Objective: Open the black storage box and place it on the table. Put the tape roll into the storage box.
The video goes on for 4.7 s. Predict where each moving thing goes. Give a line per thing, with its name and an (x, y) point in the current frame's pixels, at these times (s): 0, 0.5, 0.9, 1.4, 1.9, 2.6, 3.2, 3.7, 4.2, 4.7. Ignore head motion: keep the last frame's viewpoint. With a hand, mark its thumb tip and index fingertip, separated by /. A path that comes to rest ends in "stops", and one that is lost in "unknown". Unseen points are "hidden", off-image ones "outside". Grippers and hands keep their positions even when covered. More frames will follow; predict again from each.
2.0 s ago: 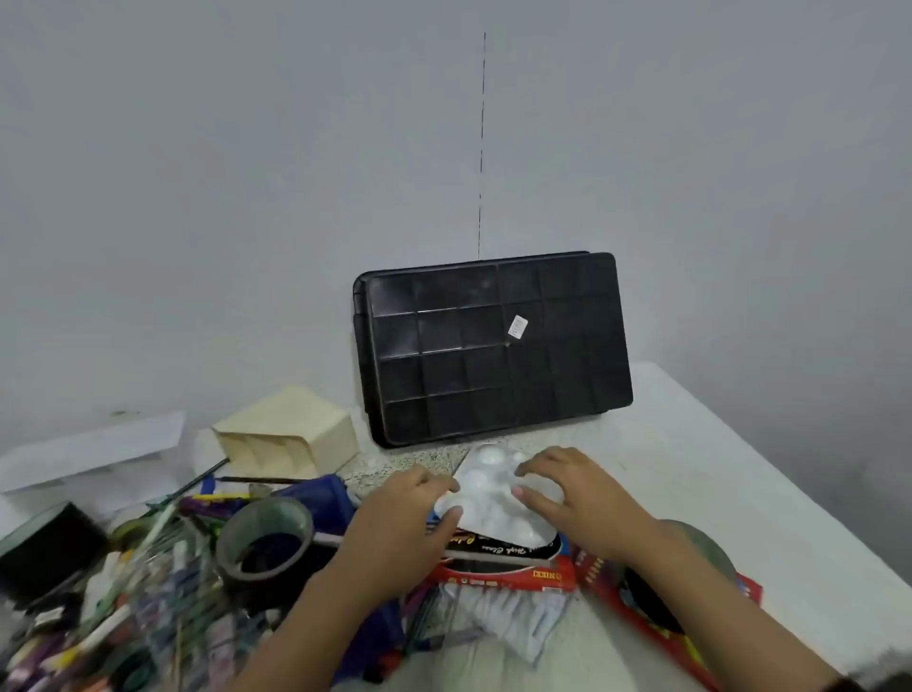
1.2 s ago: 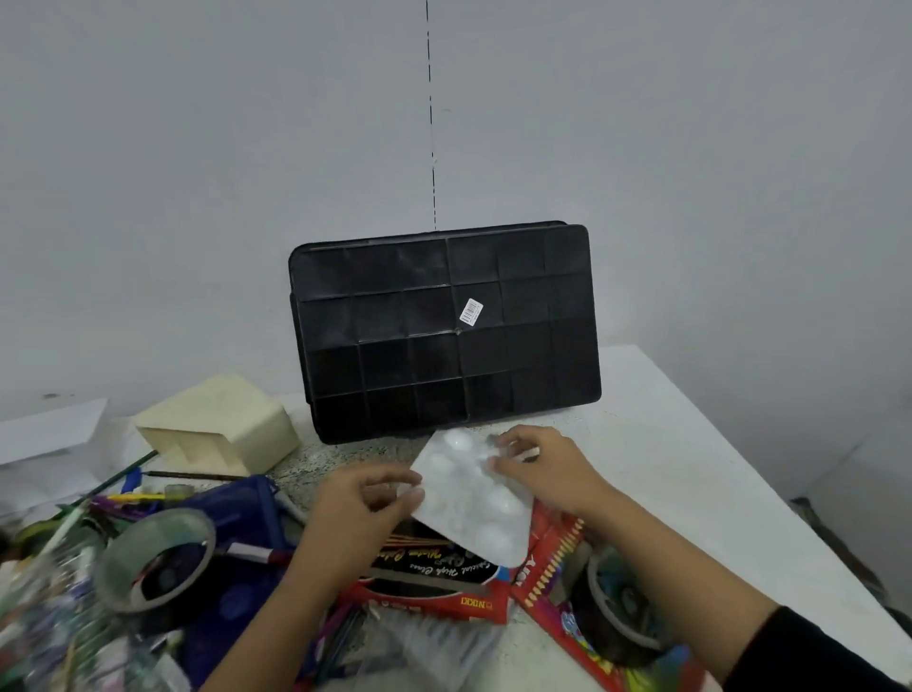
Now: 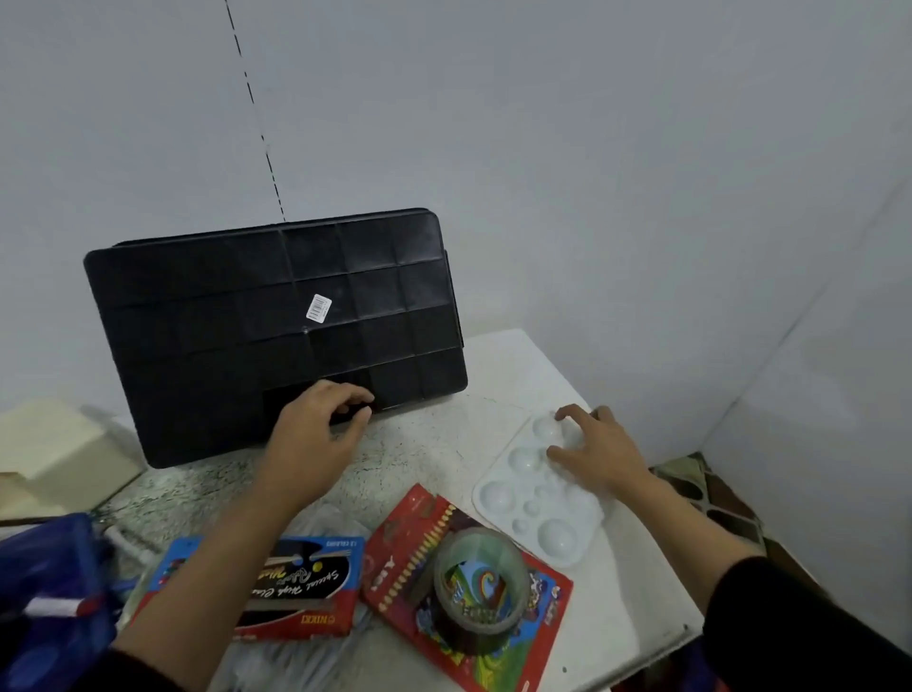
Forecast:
black two-compartment storage box: (281, 335) (281, 335) (309, 333) (303, 353) (304, 372) (323, 409) (344, 386) (349, 396) stops
red and blue watercolor box: (259, 588) (259, 588) (259, 588) (259, 588) (259, 588) (259, 588) (259, 588) (259, 588) (263, 588) (269, 550)
left hand: (366, 410)/(373, 399) (323, 383)/(327, 369) (249, 254)/(227, 213) (234, 277)/(213, 261) (252, 338)/(222, 258) (271, 450)/(242, 375) (291, 473)/(301, 451) (306, 487)/(299, 469) (192, 556)/(203, 535) (182, 571)/(207, 531)
right hand: (548, 449)/(557, 420) (479, 387)/(487, 377) (305, 253)/(317, 203) (269, 283)/(311, 241) (265, 350)/(294, 254) (331, 457)/(333, 358) (385, 448)/(361, 437) (357, 479)/(375, 456) (270, 566)/(273, 524) (278, 599)/(260, 523)

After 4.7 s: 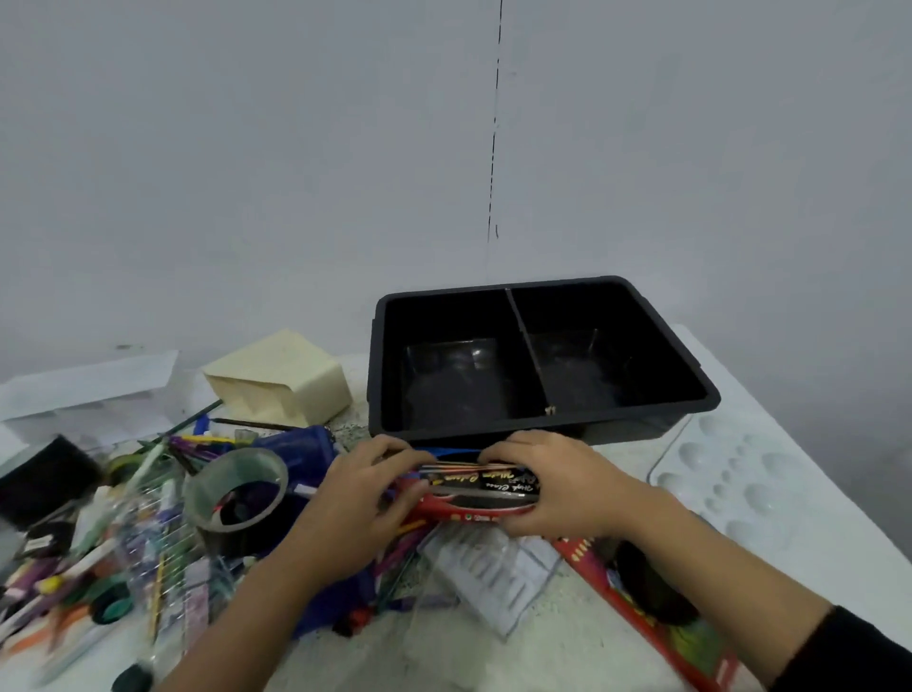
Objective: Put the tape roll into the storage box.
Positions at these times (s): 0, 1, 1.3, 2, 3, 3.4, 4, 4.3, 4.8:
red and blue watercolor box: (467, 485) (614, 468) (633, 467) stops
white ribbed plastic tray: (492, 568) (492, 568) (492, 568) (490, 559) (495, 553) (493, 553) (487, 547) (502, 575) (504, 591)
narrow clear plastic case: hidden (438, 587) (391, 577) (364, 547) (359, 570) (360, 574) (359, 566) (365, 573) (358, 575)
left hand: (426, 482)/(436, 456) (511, 563)/(482, 491) (445, 566)/(426, 488) (394, 554)/(410, 505) (440, 589)/(423, 500) (439, 576)/(442, 510) (429, 542)/(434, 503) (420, 545)/(430, 501) (407, 543)/(410, 487)
right hand: (500, 524)/(476, 458) (652, 469)/(628, 449) (578, 489)/(562, 487) (486, 550)/(437, 486) (491, 543)/(452, 487) (483, 548)/(457, 490) (499, 516)/(484, 483) (578, 543)/(519, 551) (494, 581)/(470, 542)

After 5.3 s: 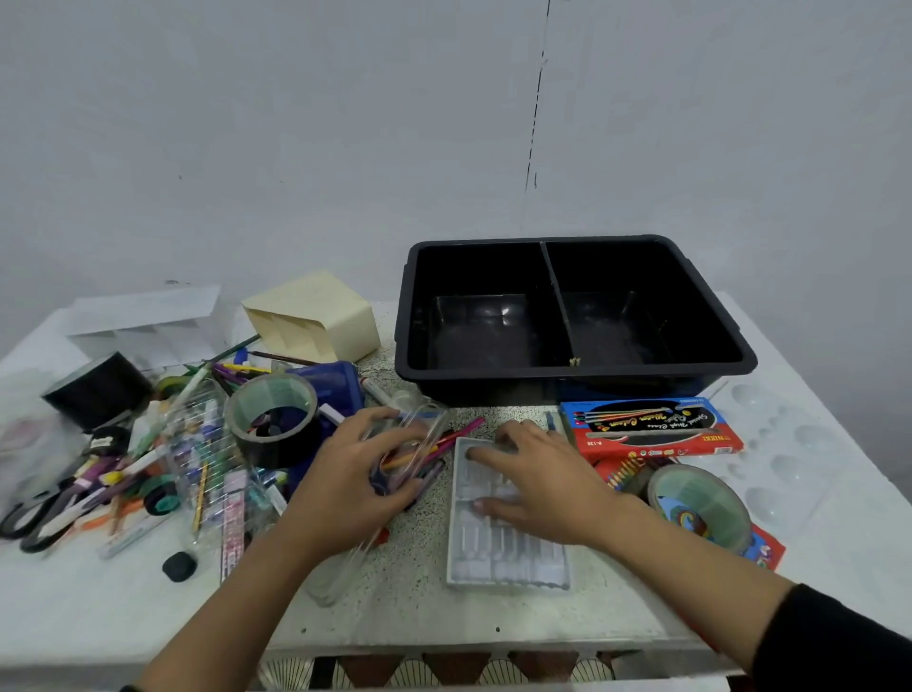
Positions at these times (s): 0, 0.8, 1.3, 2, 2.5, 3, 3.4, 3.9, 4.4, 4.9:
narrow clear plastic case: (378, 499) (518, 438) (624, 422) (614, 443) stops
black tape roll: (694, 517) (694, 517) (694, 517) (694, 517) (653, 499) (504, 364) (502, 317) (515, 336) (520, 350) (525, 353)
black tape roll: (275, 419) (275, 419) (275, 419) (275, 419) (275, 419) (272, 409) (344, 317) (447, 330) (453, 352) (453, 353)
left hand: (422, 481)/(428, 427) (542, 482)/(564, 426) (643, 455)/(642, 419) (614, 434)/(618, 418) (412, 410)/(417, 399) (317, 440)/(321, 407) (370, 333)/(378, 310) (461, 345)/(466, 328) (454, 348)/(462, 345) (179, 415)/(191, 413)
right hand: (471, 501)/(467, 450) (588, 412)/(595, 394) (724, 418)/(728, 406) (697, 453)/(686, 442) (644, 447)/(613, 435) (516, 323)/(504, 314) (529, 282)/(523, 282) (530, 301)/(517, 298) (511, 317)/(508, 318) (314, 351)/(317, 359)

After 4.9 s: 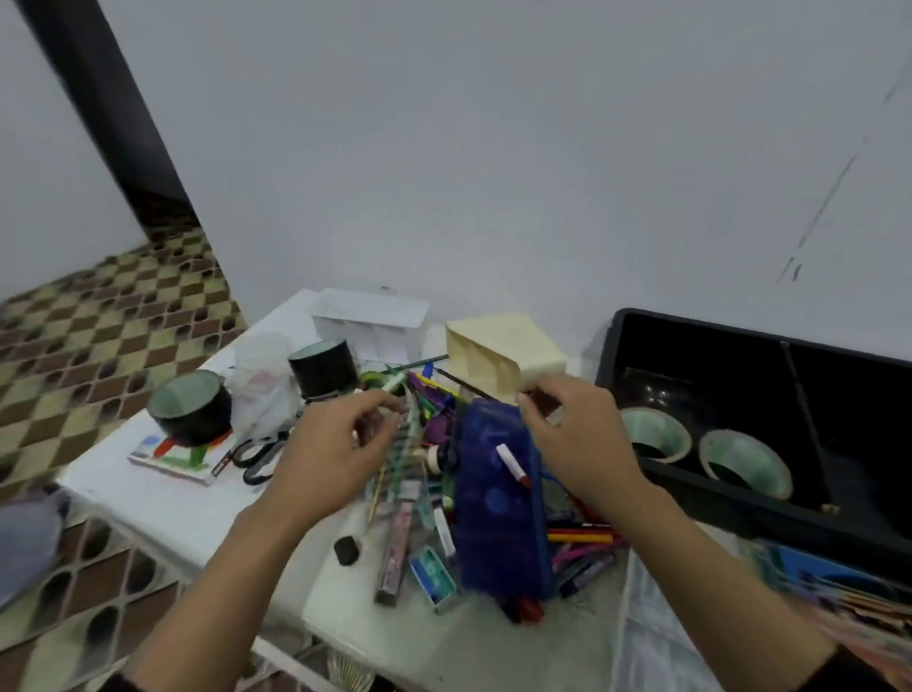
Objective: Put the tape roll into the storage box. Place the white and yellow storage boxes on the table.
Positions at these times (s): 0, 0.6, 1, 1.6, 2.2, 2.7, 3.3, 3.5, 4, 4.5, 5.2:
black tape roll: (323, 370) (314, 364) (330, 363) (488, 330) (734, 361) (724, 396) (737, 401) stops
black tape roll: (191, 408) (184, 389) (186, 383) (374, 320) (661, 350) (657, 381) stops
translucent dotted plastic case: (262, 382) (262, 382) (262, 382) (262, 382) (262, 382) (262, 382) (262, 382) (262, 382) (270, 392) (261, 360) (287, 330)
left hand: (396, 417)/(406, 418) (221, 392)/(205, 371) (199, 388)/(195, 382) (366, 323)/(375, 322) (670, 372)/(670, 366) (680, 392)/(652, 401) (380, 355)/(380, 360) (278, 351)/(284, 347) (246, 365)/(281, 357) (232, 353)/(268, 339) (249, 312)/(254, 314)
right hand: (521, 395)/(521, 403) (287, 370)/(290, 349) (304, 365)/(305, 355) (458, 328)/(474, 314) (741, 392)/(731, 378) (729, 395)/(732, 408) (466, 360)/(464, 363) (359, 359)/(360, 359) (288, 350)/(304, 349) (234, 391)/(275, 355) (317, 280)/(316, 308)

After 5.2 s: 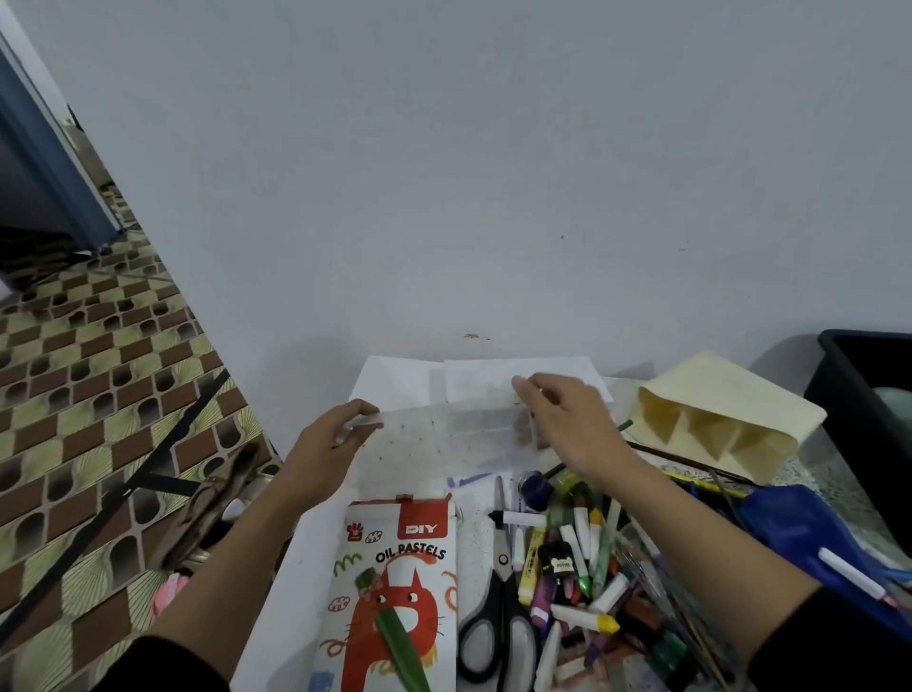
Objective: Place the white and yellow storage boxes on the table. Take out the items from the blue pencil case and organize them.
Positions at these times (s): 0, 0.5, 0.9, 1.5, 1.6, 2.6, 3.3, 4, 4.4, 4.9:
translucent dotted plastic case: (442, 439) (379, 395) (396, 422) stops
white desk organizer: (520, 390) (518, 399) (526, 394) (531, 353) (542, 346) (583, 345) stops
yellow desk organizer: (724, 417) (724, 417) (724, 417) (724, 417) (724, 417) (719, 408) (759, 389) (770, 395) (825, 397) (825, 397)
blue mesh pencil case: (819, 564) (819, 564) (819, 564) (819, 564) (819, 564) (819, 564) (819, 564) (819, 564) (819, 564) (858, 636)
left hand: (374, 423)/(383, 425) (334, 429)/(349, 437) (353, 442)/(349, 422) (504, 343)/(493, 331) (515, 328)/(505, 311) (541, 392)/(539, 397) (720, 383)/(700, 343) (694, 444)/(672, 449) (726, 458)/(708, 456) (754, 499)/(748, 488)
right hand: (516, 373)/(524, 414) (535, 411)/(539, 363) (557, 395)/(549, 366) (581, 362)/(574, 337) (588, 358)/(584, 330) (721, 393)/(721, 369) (789, 385)/(767, 371) (788, 395)/(775, 387) (831, 428)/(822, 413) (843, 556)/(846, 520)

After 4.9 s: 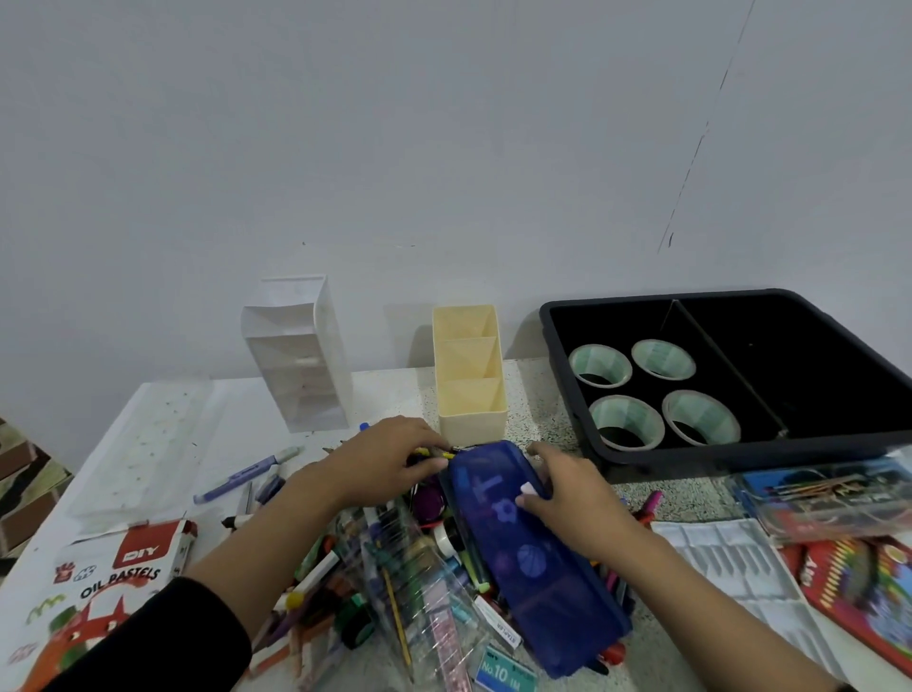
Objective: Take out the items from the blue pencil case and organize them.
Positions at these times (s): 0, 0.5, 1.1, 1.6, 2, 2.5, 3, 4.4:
blue mesh pencil case: (534, 556) (506, 503) (430, 473) (386, 435) (369, 461) (365, 436) (364, 400) (261, 444)
white marker with red cap: (530, 492) (505, 457) hidden hidden hidden hidden hidden hidden
short grey translucent ruler: (453, 513) (453, 513) (453, 513) (453, 513) (453, 513) (453, 513) (453, 513) (221, 390)
left hand: (447, 458)/(456, 450) (465, 414)/(473, 405) (354, 409)/(378, 398) (294, 388)/(314, 371) (277, 434)/(287, 427) (314, 419)/(326, 432) (290, 414)/(313, 383) (205, 461)/(222, 405)
right hand: (514, 492)/(525, 461) (493, 454)/(480, 419) (500, 449)/(489, 453) (446, 409)/(439, 405) (419, 421)/(406, 420) (420, 403)/(402, 398) (488, 397)/(481, 383) (267, 387)/(252, 387)

